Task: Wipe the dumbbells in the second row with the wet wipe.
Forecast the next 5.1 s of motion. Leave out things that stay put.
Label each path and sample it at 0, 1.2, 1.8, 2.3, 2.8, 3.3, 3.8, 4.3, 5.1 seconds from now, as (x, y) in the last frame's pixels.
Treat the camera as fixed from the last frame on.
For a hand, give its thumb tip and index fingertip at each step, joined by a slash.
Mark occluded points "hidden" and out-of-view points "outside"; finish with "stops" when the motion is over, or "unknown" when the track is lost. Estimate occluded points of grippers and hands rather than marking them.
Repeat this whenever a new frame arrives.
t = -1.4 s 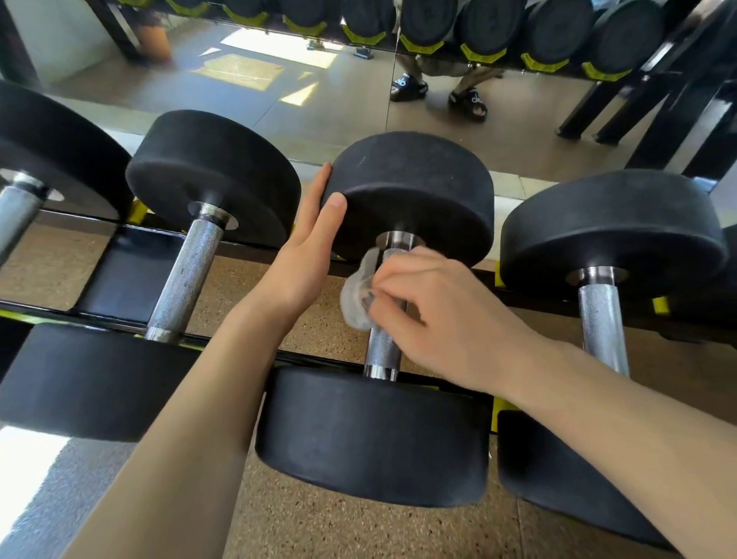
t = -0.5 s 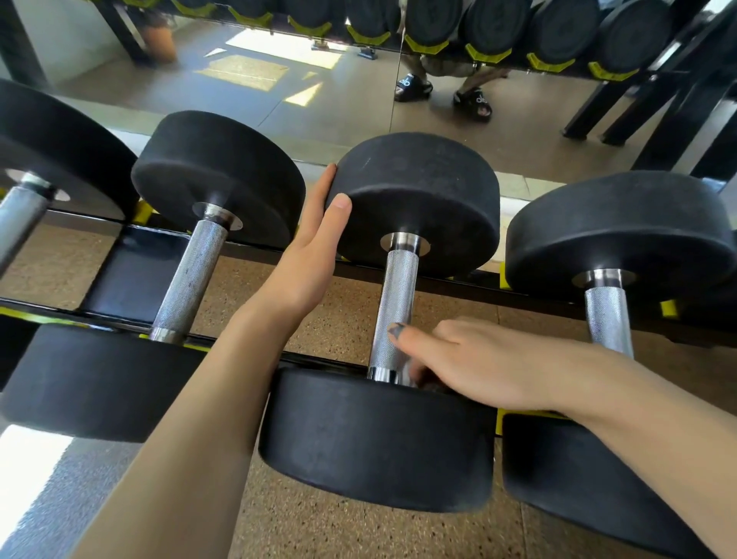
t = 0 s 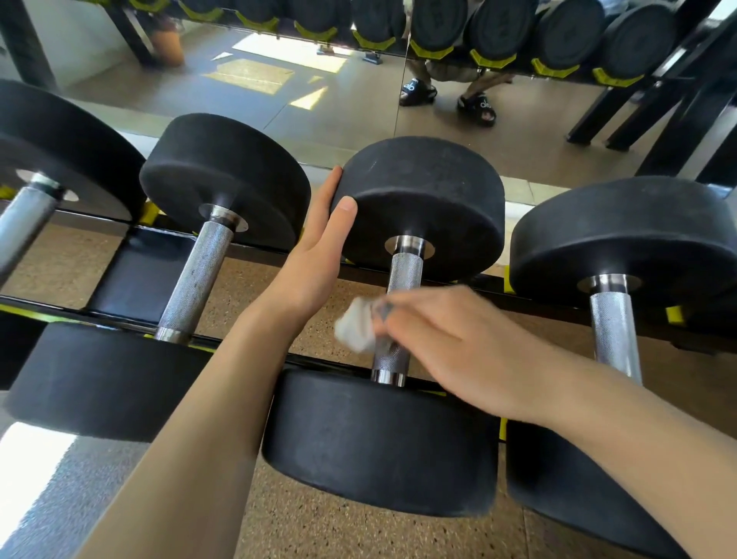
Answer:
white wet wipe: (356, 325) (405, 286) (401, 294) (374, 336) (380, 363) (218, 226) (187, 217) (184, 212) (201, 224)
left hand: (349, 193)/(338, 163) (349, 195)/(335, 162) (349, 195)/(338, 162) (353, 193)/(338, 162) (352, 193)/(339, 163) (153, 142)/(156, 105) (161, 136)/(180, 110) (160, 130)/(180, 108) (163, 131)/(184, 112)
right hand: (379, 294)/(376, 344) (399, 286)/(397, 282) (419, 283)/(403, 290) (388, 327)/(370, 330) (393, 369)/(387, 371) (237, 234)/(225, 234) (208, 259)/(188, 227) (223, 274)/(179, 226) (218, 244)/(208, 240)

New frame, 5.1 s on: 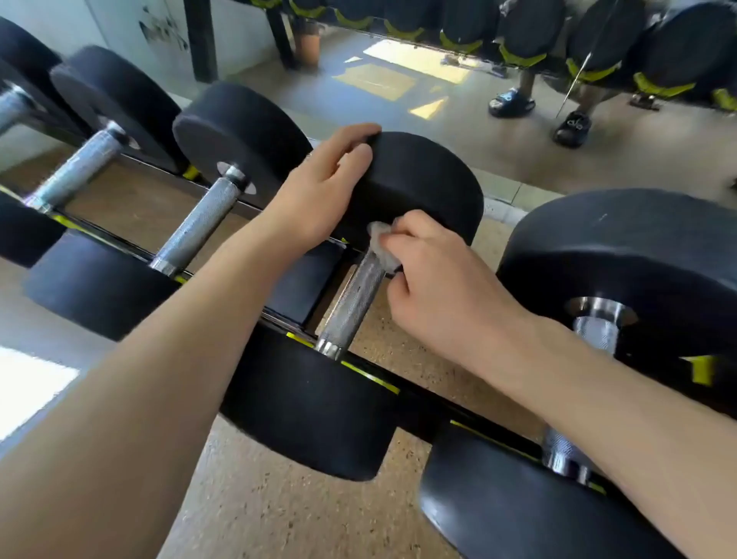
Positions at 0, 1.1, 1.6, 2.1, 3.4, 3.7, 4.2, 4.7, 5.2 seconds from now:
white wet wipe: (382, 246) (393, 257) (384, 250) (341, 273) (296, 331) (307, 331) (350, 364) (301, 340) (355, 313)
left hand: (363, 146)/(383, 129) (342, 174)/(351, 138) (344, 177)/(352, 142) (343, 178)/(351, 142) (344, 176)/(352, 143) (343, 177)/(353, 142) (342, 176)/(353, 142) stops
right hand: (395, 270)/(383, 261) (390, 277)/(384, 273) (383, 273)/(384, 248) (346, 265)/(346, 275) (303, 321)/(292, 329) (313, 338)/(295, 344) (354, 359)/(335, 373) (343, 331)/(282, 332) (392, 299)/(344, 297)

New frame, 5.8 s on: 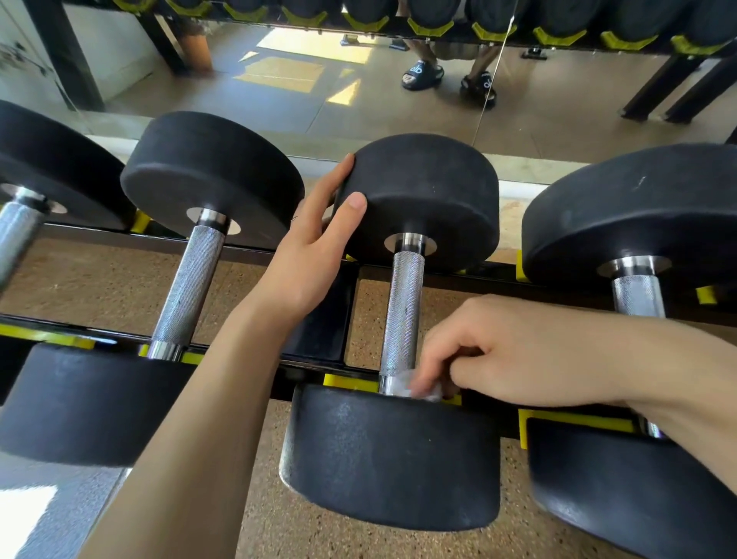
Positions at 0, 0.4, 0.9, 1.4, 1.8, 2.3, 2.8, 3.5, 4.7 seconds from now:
white wet wipe: (411, 386) (393, 385) (422, 344) (436, 274) (389, 314) (327, 293) (175, 252) (176, 218) (222, 259)
left hand: (358, 195)/(352, 155) (355, 195)/(349, 154) (360, 194)/(351, 153) (358, 198)/(352, 157) (357, 196)/(351, 154) (316, 170)/(336, 156) (169, 155)/(195, 124) (157, 117)/(184, 126) (145, 119)/(170, 128)
right hand: (453, 365)/(401, 397) (421, 372)/(373, 382) (421, 334)/(414, 338) (439, 268)/(429, 277) (390, 321)/(387, 327) (330, 285)/(302, 288) (194, 254)/(173, 257) (206, 256)/(191, 244) (224, 258)/(208, 260)

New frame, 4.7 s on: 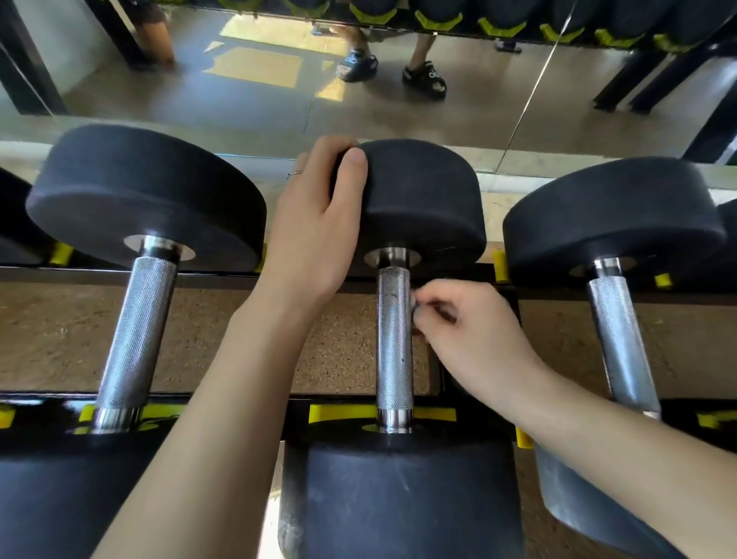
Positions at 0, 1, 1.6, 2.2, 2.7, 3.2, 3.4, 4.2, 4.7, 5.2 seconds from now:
white wet wipe: (416, 302) (372, 305) (415, 317) (366, 414) (433, 420) (384, 332) (408, 348) (417, 292) (366, 406) (443, 423)
right hand: (418, 300)/(398, 304) (379, 311)/(364, 314) (414, 319)/(406, 317) (394, 409)/(359, 430) (436, 415)/(416, 436) (395, 337)/(371, 338) (419, 354)/(401, 364) (426, 296)/(411, 298) (364, 395)/(342, 403) (437, 417)/(422, 424)

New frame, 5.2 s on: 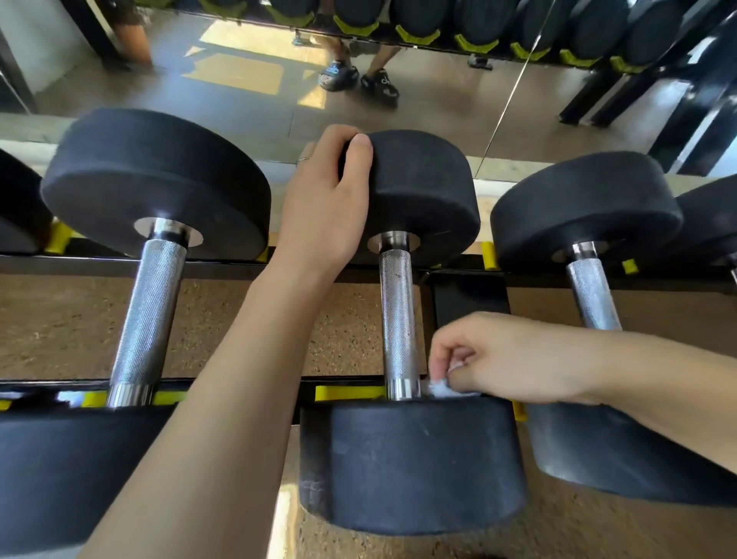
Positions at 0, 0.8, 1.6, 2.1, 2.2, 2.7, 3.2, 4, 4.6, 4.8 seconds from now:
white wet wipe: (447, 388) (248, 232) (123, 229) (143, 224) (141, 223) (160, 226) (199, 263) (150, 234) (147, 236) (132, 241)
left hand: (356, 135)/(374, 148) (185, 35)/(214, 44) (84, 86)/(101, 151) (61, 86)/(127, 146) (54, 85)/(124, 143) (63, 104)/(105, 155) (63, 109)/(116, 154) (54, 109)/(122, 144) stops
right hand: (441, 383)/(427, 390) (261, 233)/(222, 217) (167, 271)/(138, 262) (154, 267)/(160, 256) (150, 265)/(159, 256) (178, 275)/(163, 247) (195, 275)/(182, 250) (148, 238)/(133, 232) (163, 284)/(155, 271) (169, 290)/(128, 263)

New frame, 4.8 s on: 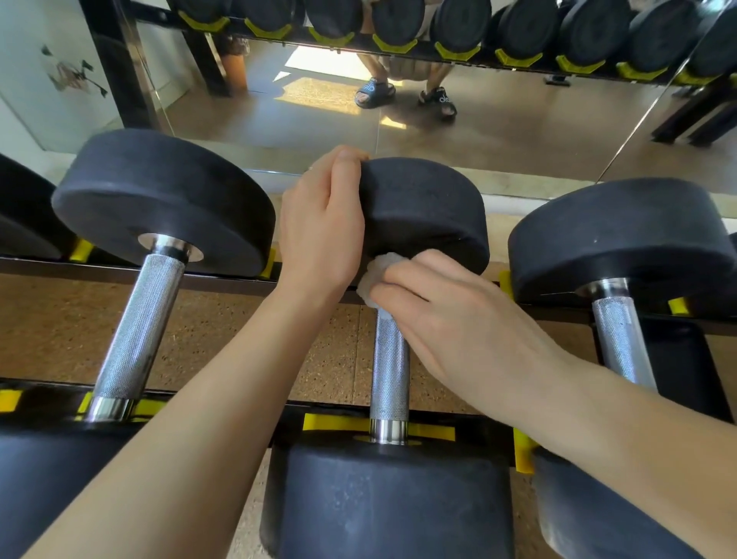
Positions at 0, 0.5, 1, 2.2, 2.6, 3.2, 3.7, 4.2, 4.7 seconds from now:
white wet wipe: (378, 278) (423, 307) (418, 316) hidden (420, 335) (372, 420) (428, 433) (368, 427) (413, 430)
left hand: (340, 160)/(368, 189) (338, 159)/(368, 189) (337, 161)/(371, 184) (345, 161)/(365, 189) (343, 162)/(371, 191) (344, 161)/(370, 192) (343, 159)/(367, 192) (344, 151)/(357, 196) (350, 140)/(366, 188)
right hand: (407, 327)/(375, 298) (434, 302)/(415, 289) (414, 327)/(387, 321) (356, 369)/(371, 376) (421, 320)/(422, 338) (399, 422)/(392, 430) (423, 421)/(409, 440) (378, 419)/(371, 438) (416, 409)/(401, 428)

